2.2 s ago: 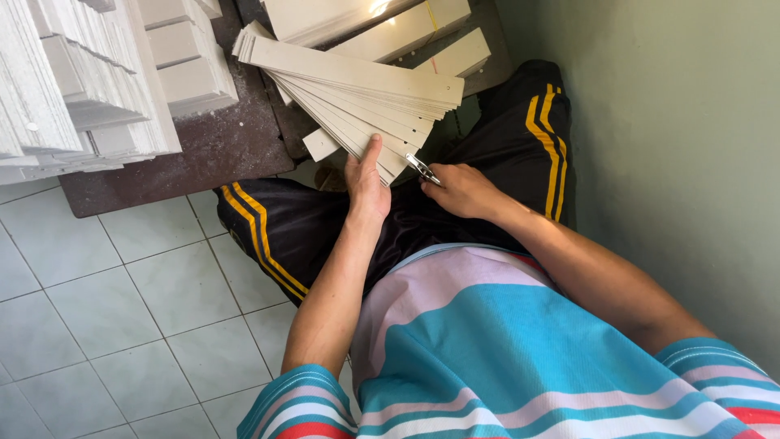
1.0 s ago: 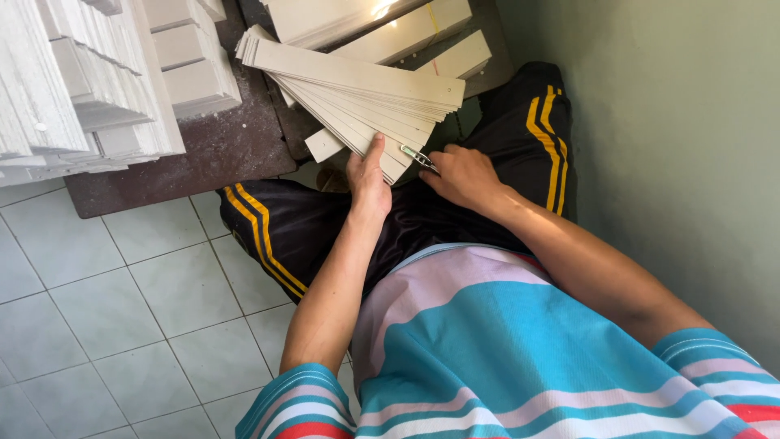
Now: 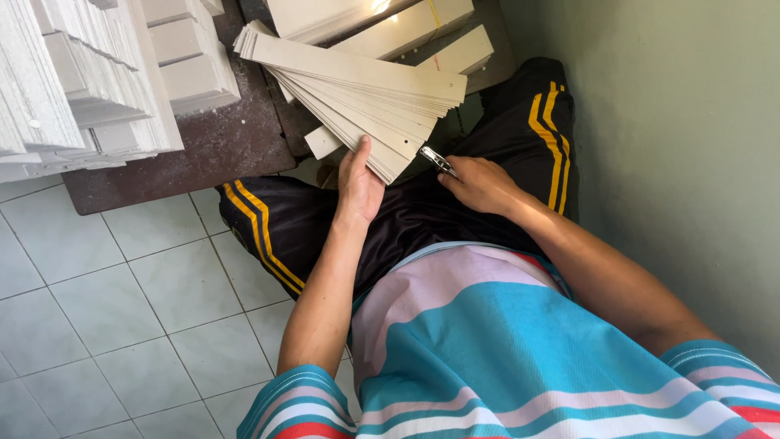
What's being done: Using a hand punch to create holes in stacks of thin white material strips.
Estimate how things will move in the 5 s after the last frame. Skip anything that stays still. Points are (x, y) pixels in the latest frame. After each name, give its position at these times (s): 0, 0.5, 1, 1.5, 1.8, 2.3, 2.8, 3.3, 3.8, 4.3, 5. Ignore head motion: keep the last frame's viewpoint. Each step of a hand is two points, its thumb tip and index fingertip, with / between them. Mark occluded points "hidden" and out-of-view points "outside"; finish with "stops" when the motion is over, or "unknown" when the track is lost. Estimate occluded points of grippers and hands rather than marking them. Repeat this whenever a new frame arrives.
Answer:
metal hand hole punch: (439, 161) (421, 168) (416, 166) (419, 159) (424, 159) (422, 167) (414, 165) (416, 162) (422, 158) (427, 160) (414, 166)
left hand: (368, 135)/(369, 126) (370, 139)/(365, 133) (373, 134)/(368, 128) (377, 142)/(368, 134) (377, 147)/(364, 143) (378, 137)/(365, 132) (377, 136)/(365, 133) (368, 132)/(364, 126) (373, 134)/(368, 131) (359, 132)/(363, 122) (363, 136)/(366, 132)
right hand: (442, 177)/(449, 185) (422, 183)/(429, 189) (412, 183)/(413, 181) (422, 177)/(424, 173) (423, 173)/(429, 173) (419, 185)/(423, 189) (410, 184)/(414, 184) (415, 182)/(413, 178) (423, 177)/(432, 184) (423, 175)/(439, 182) (412, 180)/(420, 185)

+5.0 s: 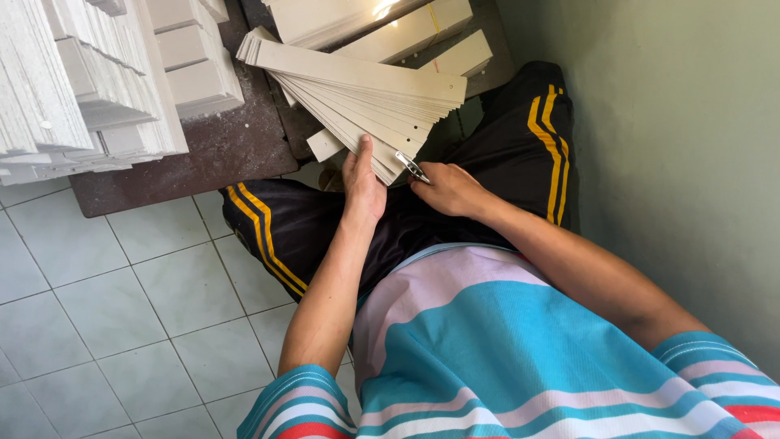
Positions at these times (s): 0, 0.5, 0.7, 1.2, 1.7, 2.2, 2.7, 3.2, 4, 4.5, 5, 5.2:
right hand: (413, 182)/(421, 187) (415, 187)/(412, 183) (413, 185)/(416, 181) (428, 181)/(434, 185) (426, 182)/(440, 188) (415, 189)/(424, 194) (413, 187)/(425, 192) (410, 189)/(412, 186) (426, 178)/(435, 180) (418, 192)/(429, 196) (408, 193)/(412, 192) (410, 193)/(409, 188)

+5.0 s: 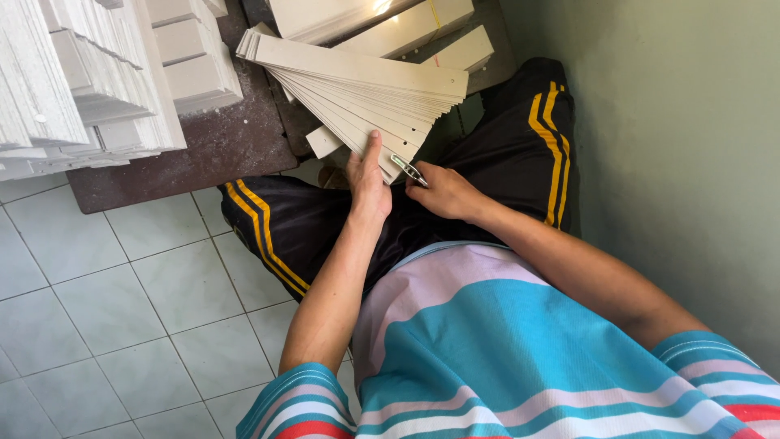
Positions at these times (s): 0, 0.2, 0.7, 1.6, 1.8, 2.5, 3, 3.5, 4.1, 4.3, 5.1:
metal hand hole punch: (411, 171) (412, 169) (416, 166) (426, 166) (424, 166) (412, 170) (415, 166) (427, 163) (413, 170) (411, 170) (418, 162)
left hand: (377, 134)/(368, 131) (361, 130)/(361, 129) (372, 135)/(371, 133) (358, 129)/(364, 123) (362, 134)/(364, 126) (365, 135)/(364, 131) (365, 135)/(365, 128) (374, 133)/(372, 131) (373, 135)/(369, 132) (373, 132)/(370, 129) (368, 136)/(369, 131)
right hand: (408, 190)/(412, 189) (409, 190)/(408, 185) (415, 183)/(412, 178) (426, 181)/(442, 184) (425, 178)/(437, 183) (412, 187)/(421, 188) (415, 184)/(412, 179) (429, 178)/(433, 180) (411, 185)/(420, 191) (407, 187)/(416, 189) (422, 179)/(434, 182)

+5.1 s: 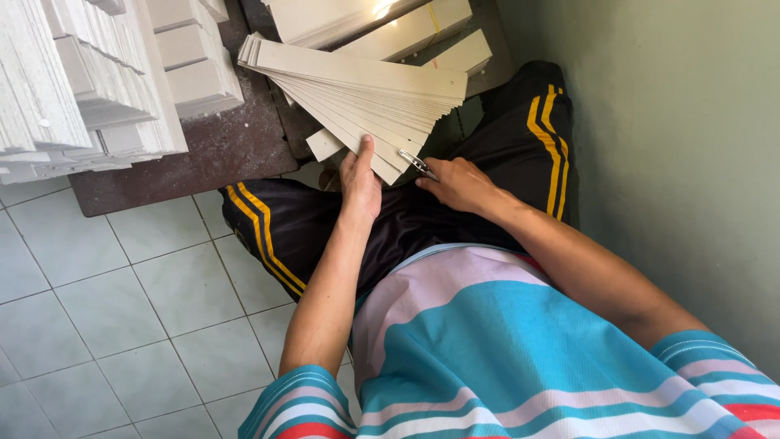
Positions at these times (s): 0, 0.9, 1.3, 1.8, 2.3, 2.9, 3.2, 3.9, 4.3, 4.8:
left hand: (368, 138)/(369, 133) (352, 134)/(363, 127) (345, 136)/(359, 125) (350, 135)/(361, 124) (353, 138)/(356, 131) (354, 138)/(357, 132) (357, 135)/(360, 128) (365, 134)/(365, 131) stops
right hand: (423, 181)/(434, 183) (428, 185)/(443, 191) (427, 184)/(442, 190) (426, 184)/(439, 190) (418, 192)/(431, 198) (405, 194)/(416, 191) (410, 190)/(410, 186) (424, 188)/(440, 189) (411, 190)/(424, 194) (406, 190)/(416, 190)

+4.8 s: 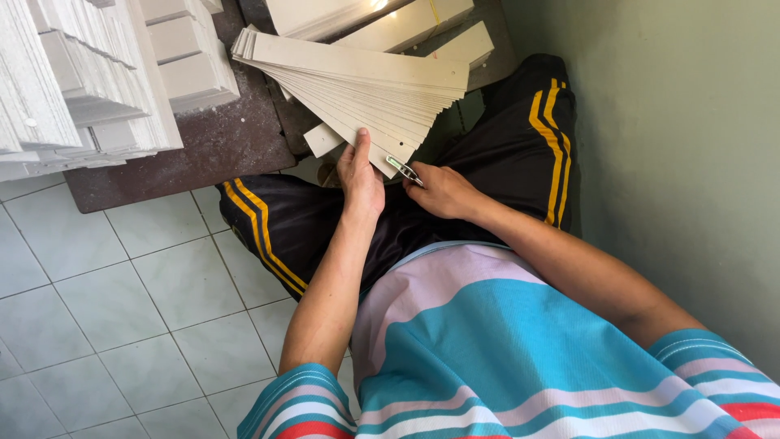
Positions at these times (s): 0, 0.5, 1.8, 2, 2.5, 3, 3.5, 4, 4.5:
stack of thin white strips: (351, 90) (352, 91) (341, 85) (336, 86) (316, 102) (354, 59) (394, 47) (397, 43) (400, 48)
metal hand hole punch: (406, 171) (407, 171) (458, 70) (451, 106) (423, 161) (460, 150) (473, 141) (469, 140) (467, 141)
left hand: (366, 129)/(368, 124) (362, 126)/(365, 122) (376, 104)/(379, 108) (383, 100)/(378, 106) (376, 138)/(347, 128) (356, 166)/(339, 145) (353, 130)/(337, 112) (363, 111)/(342, 81) (365, 115)/(355, 77)
right hand: (405, 188)/(416, 188) (404, 190)/(407, 186) (445, 80)/(435, 80) (439, 118)/(428, 108) (410, 175)/(396, 172) (448, 162)/(437, 162) (462, 151)/(451, 152) stops

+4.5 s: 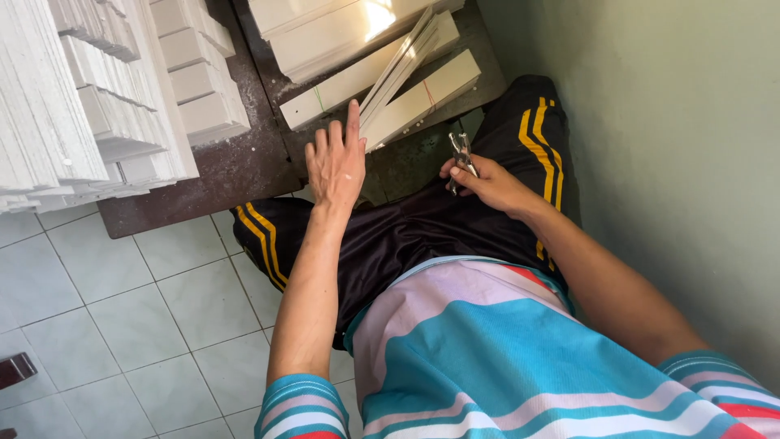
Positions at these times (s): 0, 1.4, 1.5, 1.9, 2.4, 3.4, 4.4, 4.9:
stack of thin white strips: (392, 77) (342, 82) (344, 85) (302, 90) (287, 86) (348, 114) (387, 99) outside
metal hand hole punch: (461, 159) (447, 125) (442, 122) (416, 101) (369, 115) (474, 115) (567, 23) (238, 34)
left hand: (363, 139)/(352, 105) (367, 121)/(348, 106) (366, 121)/(350, 108) (353, 114)/(333, 96) (349, 125)/(343, 114) (283, 112)/(279, 94) (269, 155)/(245, 124) outside
right hand: (450, 168)/(443, 169) (432, 141)/(423, 143) (429, 140)/(422, 144) (398, 122)/(410, 115) (379, 130)/(385, 109) (458, 127)/(469, 108) (530, 66)/(535, 37) (207, 93)/(234, 80)

